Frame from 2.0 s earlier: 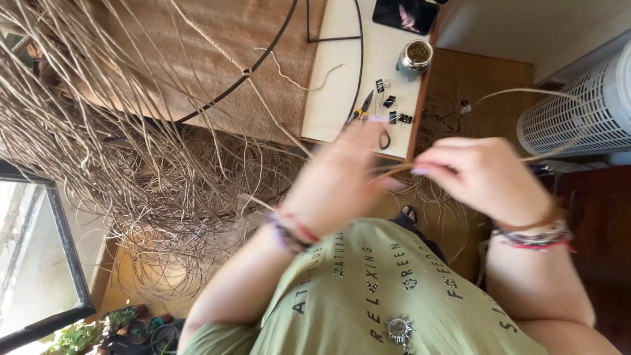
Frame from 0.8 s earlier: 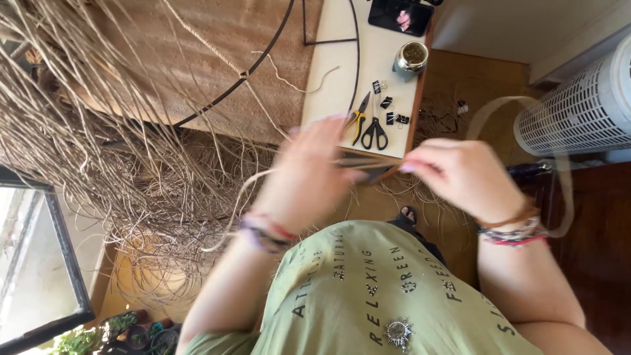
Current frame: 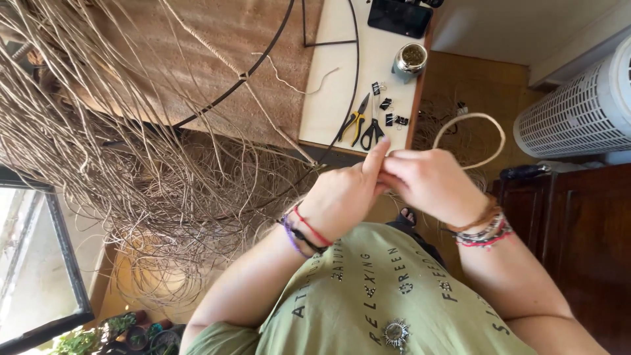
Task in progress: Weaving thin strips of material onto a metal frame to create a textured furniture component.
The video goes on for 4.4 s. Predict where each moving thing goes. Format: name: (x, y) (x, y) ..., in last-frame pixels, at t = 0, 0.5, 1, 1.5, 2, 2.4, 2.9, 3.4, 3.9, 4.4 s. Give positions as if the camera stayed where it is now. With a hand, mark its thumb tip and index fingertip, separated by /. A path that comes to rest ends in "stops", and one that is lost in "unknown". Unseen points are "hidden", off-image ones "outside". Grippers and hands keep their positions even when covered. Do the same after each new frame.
tan paper cord strand: (386, 163) (371, 180) (369, 168) (347, 166) (259, 108) outside outside outside outside outside
left hand: (380, 189)/(381, 141) (377, 192)/(375, 156) (357, 170)/(355, 172) (337, 167)/(335, 172) (233, 110)/(248, 108) outside outside outside outside outside
right hand: (380, 179)/(381, 176) (384, 184)/(380, 182) (390, 169)/(375, 165) (363, 167)/(349, 159) (285, 98)/(273, 94) outside outside outside outside outside

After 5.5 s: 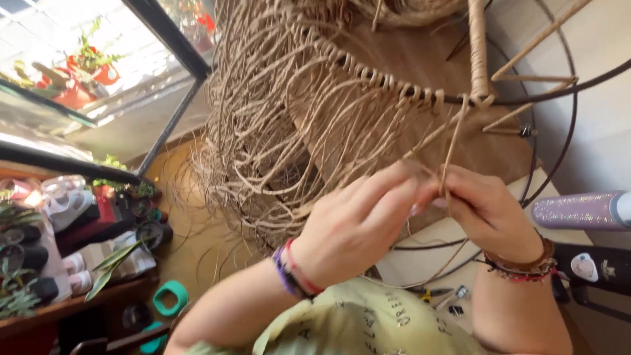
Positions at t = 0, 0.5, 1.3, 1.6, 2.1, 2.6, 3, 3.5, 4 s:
tan paper cord strand: (444, 173) (397, 178) (411, 170) (424, 177) (415, 175) (446, 170) (433, 180) (445, 183) (435, 181)
left hand: (408, 201)/(428, 185) (354, 173)/(333, 188) (397, 174)/(385, 179) (344, 169)/(336, 174) (401, 176)/(395, 181) (434, 187)/(430, 166) (425, 192)/(392, 199) (432, 205)/(417, 179) (421, 203)/(420, 169)
right hand: (436, 195)/(422, 205) (422, 199)/(394, 188) (429, 209)/(401, 173) (446, 192)/(423, 180) (446, 200)/(415, 180) (466, 200)/(433, 184) (459, 204)/(429, 186) (469, 208)/(439, 188) (454, 207)/(421, 192)

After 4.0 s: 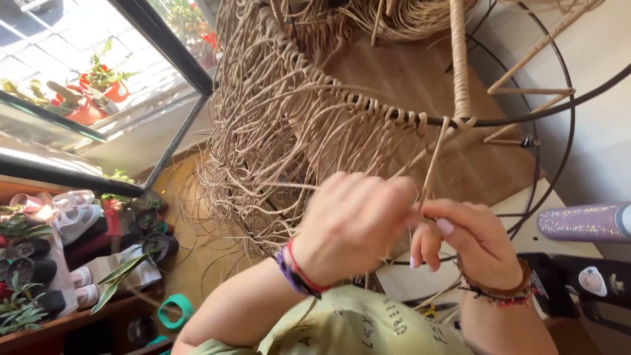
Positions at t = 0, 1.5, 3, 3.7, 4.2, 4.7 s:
tan paper cord strand: (422, 199) (419, 201) (422, 194) (430, 190) (431, 176) (433, 158)
left hand: (406, 221)/(406, 188) (276, 138)/(282, 110) (396, 182)/(406, 155) (422, 239)/(448, 210) (408, 138)/(430, 147) (417, 84)/(434, 82)
right hand: (442, 224)/(411, 209) (439, 214)/(408, 203) (440, 219)/(410, 204) (434, 232)/(420, 207) (439, 226)/(434, 208) (439, 211)/(435, 197)

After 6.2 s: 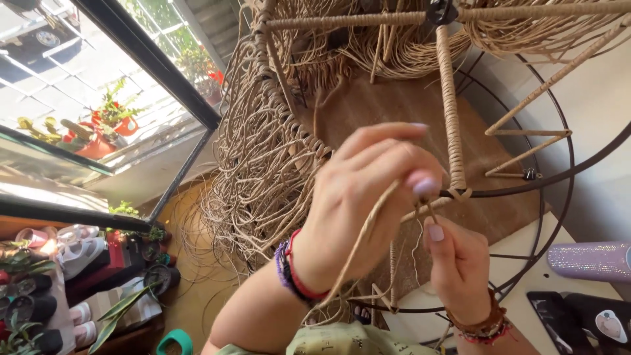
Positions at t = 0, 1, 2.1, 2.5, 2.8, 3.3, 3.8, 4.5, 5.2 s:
tan paper cord strand: (424, 207) (426, 226) (438, 202) (420, 201) (396, 225) (392, 205) (390, 192) (356, 217) hidden
bunch of knotted tan cords: (276, 192) (276, 192) (276, 192) (257, 220) (260, 227) (267, 180) (282, 166) (256, 175) (366, 288)
left hand: (431, 168)/(437, 180) (406, 323)/(410, 302) (444, 198)/(427, 183) (376, 178)/(353, 172) (407, 202)/(390, 160) (408, 176)/(409, 162) (279, 208)/(284, 186) (207, 239)/(254, 232) outside
right hand: (434, 223)/(440, 256) (456, 246)/(401, 234) (444, 222)/(433, 218) (439, 203)/(419, 215) (443, 204)/(434, 225) (432, 200)/(420, 210) (417, 203)/(417, 202) (267, 293)/(297, 245) outside

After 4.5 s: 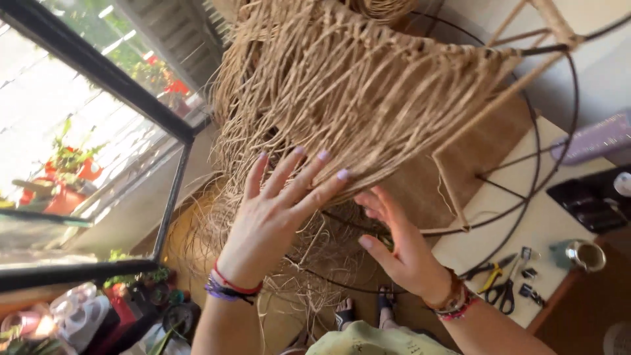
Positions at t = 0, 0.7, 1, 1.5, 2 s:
bunch of knotted tan cords: (340, 108) (483, 186) (483, 186) hidden hidden
left hand: (283, 211)/(343, 176) outside outside outside (498, 339)/(503, 339)
right hand: (366, 240)/(377, 186) outside outside outside (510, 349)/(508, 342)

